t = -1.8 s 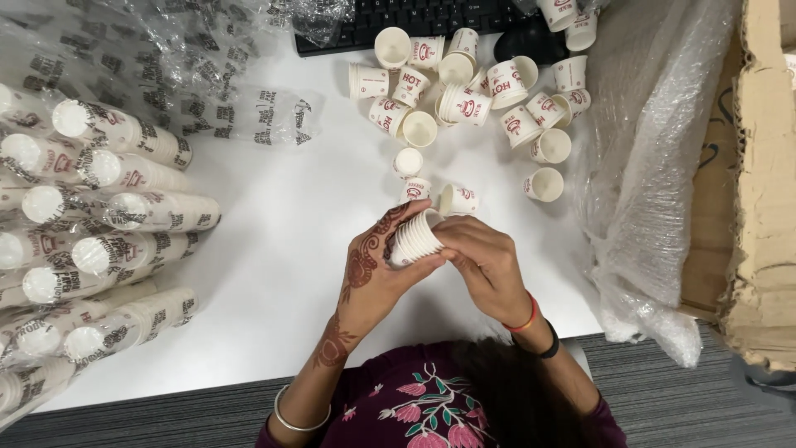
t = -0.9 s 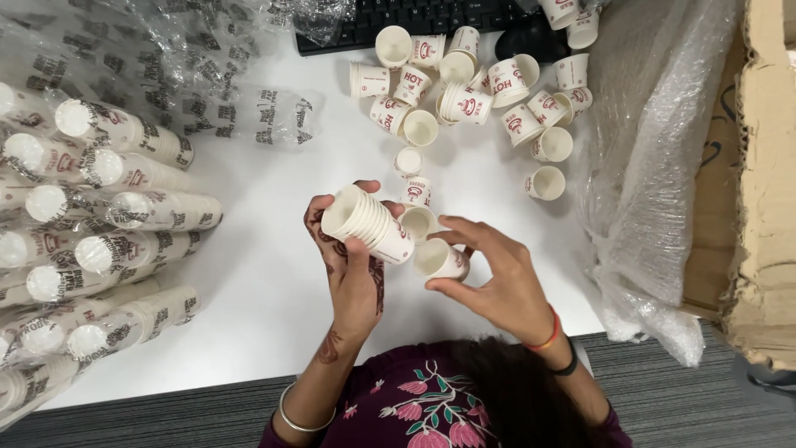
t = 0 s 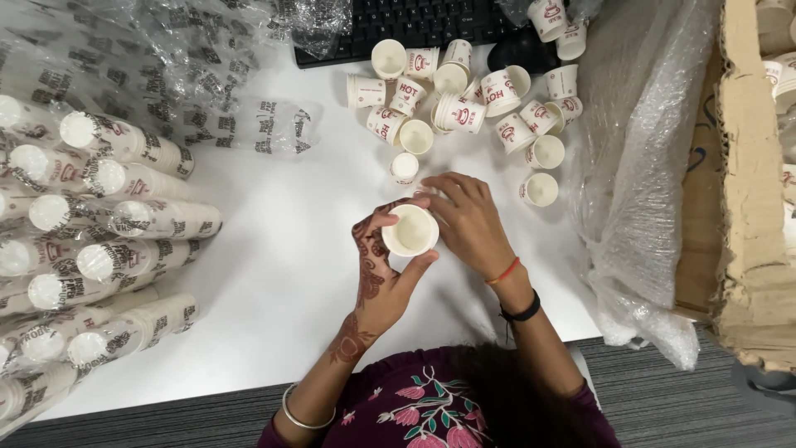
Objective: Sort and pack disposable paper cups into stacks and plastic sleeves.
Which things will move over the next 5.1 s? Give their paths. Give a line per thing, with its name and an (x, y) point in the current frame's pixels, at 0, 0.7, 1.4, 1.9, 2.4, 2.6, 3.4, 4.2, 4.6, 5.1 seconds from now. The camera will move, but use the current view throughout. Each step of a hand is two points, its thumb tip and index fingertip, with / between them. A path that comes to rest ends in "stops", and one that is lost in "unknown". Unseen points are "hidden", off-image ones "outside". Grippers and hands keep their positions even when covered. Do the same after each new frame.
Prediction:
stack of white paper cups: (409, 231) (420, 231) (415, 234) (420, 232) (408, 228) (429, 209) (415, 195) (514, 197) (520, 201) (541, 212)
white paper cup with red print: (424, 193) (437, 232) hidden hidden hidden hidden hidden hidden hidden hidden
clear plastic sleeve with black print: (261, 126) (261, 126) (254, 131) (334, 243) (337, 226) (332, 239) (334, 255) (371, 255) (416, 260) (449, 271)
left hand: (436, 253)/(397, 217) (435, 253)/(414, 200) (312, 152)/(270, 107) (370, 319)/(322, 215) (369, 227)/(303, 185) (378, 240)/(308, 189) (389, 232)/(352, 179) (414, 254)/(424, 198) (450, 248)/(450, 210) (481, 256)/(472, 241)
right hand: (433, 216)/(418, 195) (441, 250)/(442, 223) (399, 261)/(419, 240) (417, 285)/(452, 201) (393, 246)/(407, 209) (416, 227)/(451, 188) (388, 221)/(463, 168) (486, 223)/(565, 183) (485, 227)/(588, 181) (522, 228)/(586, 186)

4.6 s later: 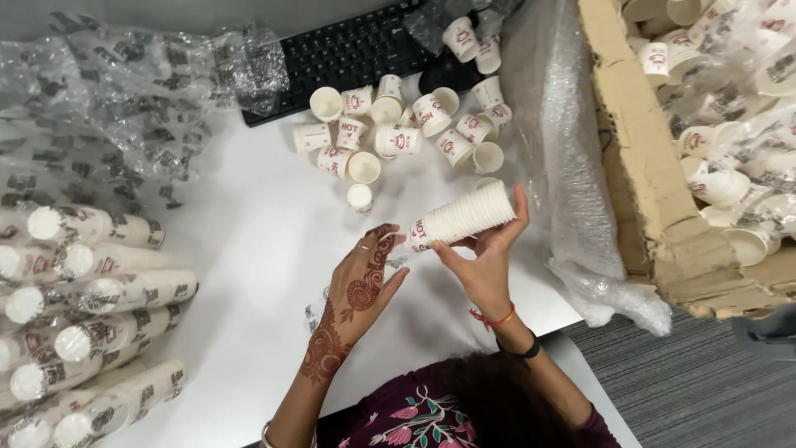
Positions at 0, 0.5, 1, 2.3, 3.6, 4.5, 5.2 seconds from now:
stack of white paper cups: (461, 217) (484, 223) (502, 218) (448, 246) (442, 238) (434, 253) (445, 259)
clear plastic sleeve with black print: (358, 284) (391, 290) (414, 304) (387, 324) (399, 265) (406, 266) (419, 265)
left hand: (407, 270)/(400, 236) (436, 272)/(427, 260) (437, 268)/(422, 256) (431, 271)/(413, 253) (441, 272)/(415, 202) (461, 269)/(439, 201) (474, 275)/(448, 193)
right hand: (436, 246)/(517, 189) (470, 241)/(521, 193) (488, 239)/(533, 196) (451, 272)/(469, 221) (474, 242)/(468, 235) (441, 282)/(437, 267) (446, 291)/(436, 237)

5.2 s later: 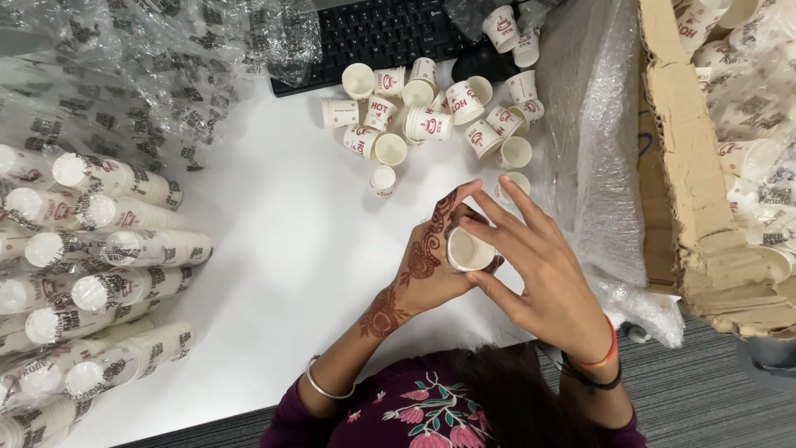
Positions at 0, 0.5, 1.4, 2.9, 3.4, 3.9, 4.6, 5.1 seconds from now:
stack of white paper cups: (470, 246) (473, 247) hidden (416, 230) (436, 222) (429, 223) (418, 214) (374, 243)
clear plastic sleeve with black print: (458, 246) (450, 233) (437, 228) (416, 230) (436, 222) (429, 223) (418, 214) (374, 243)
left hand: (497, 264)/(476, 179) (497, 265)/(485, 183) (485, 270)/(515, 212) (411, 251)/(409, 240) (436, 237)/(434, 223) (445, 247)/(425, 224) (434, 237)/(417, 212) (314, 234)/(343, 225)
right hand: (469, 278)/(463, 223) (450, 305)/(469, 259) (427, 309)/(463, 259) (436, 246)/(440, 229) (455, 237)/(445, 224) (455, 236)/(452, 222) (453, 238)/(451, 205) (384, 271)/(385, 219)

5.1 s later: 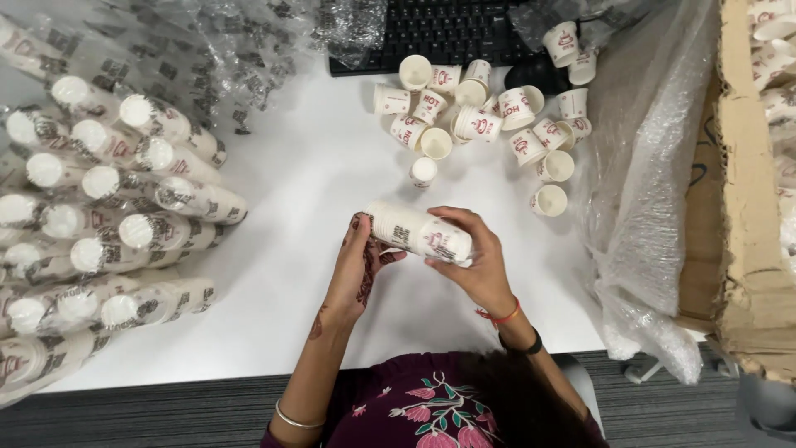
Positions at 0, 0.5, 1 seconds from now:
stack of white paper cups: (420, 233) (257, 233) (207, 244)
clear plastic sleeve with black print: (420, 233) (257, 233) (207, 244)
left hand: (361, 215)/(387, 212) (255, 284)/(261, 276) (314, 289)/(331, 279)
right hand: (425, 262)/(437, 211) (273, 261)/(268, 216) (252, 263)/(241, 219)

